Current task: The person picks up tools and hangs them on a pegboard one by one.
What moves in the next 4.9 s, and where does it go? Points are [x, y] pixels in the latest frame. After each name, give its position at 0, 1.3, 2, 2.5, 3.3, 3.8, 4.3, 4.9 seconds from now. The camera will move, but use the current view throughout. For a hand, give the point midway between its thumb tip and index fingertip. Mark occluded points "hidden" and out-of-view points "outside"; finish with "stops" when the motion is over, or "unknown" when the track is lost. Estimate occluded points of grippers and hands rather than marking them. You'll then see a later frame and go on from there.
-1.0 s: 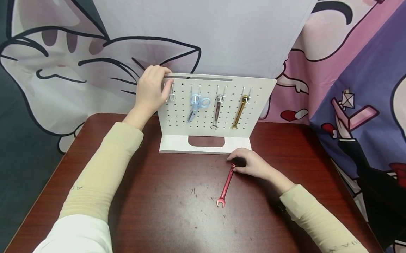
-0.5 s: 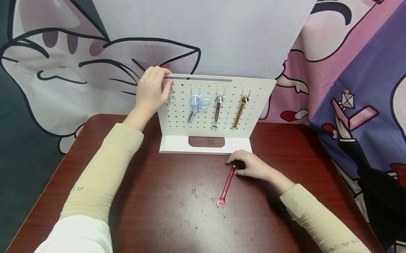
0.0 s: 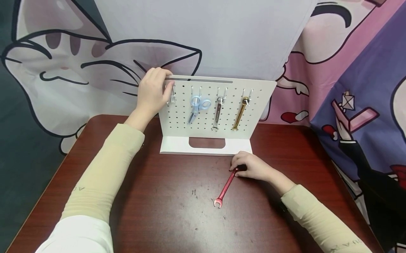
red combination wrench: [226, 187] [228, 186] [223, 178] [211, 163] [179, 139] [171, 126] [170, 121] [169, 117]
right hand: [232, 174] [239, 179] [230, 171] [210, 155] [178, 129] [170, 115] [168, 110] [167, 107]

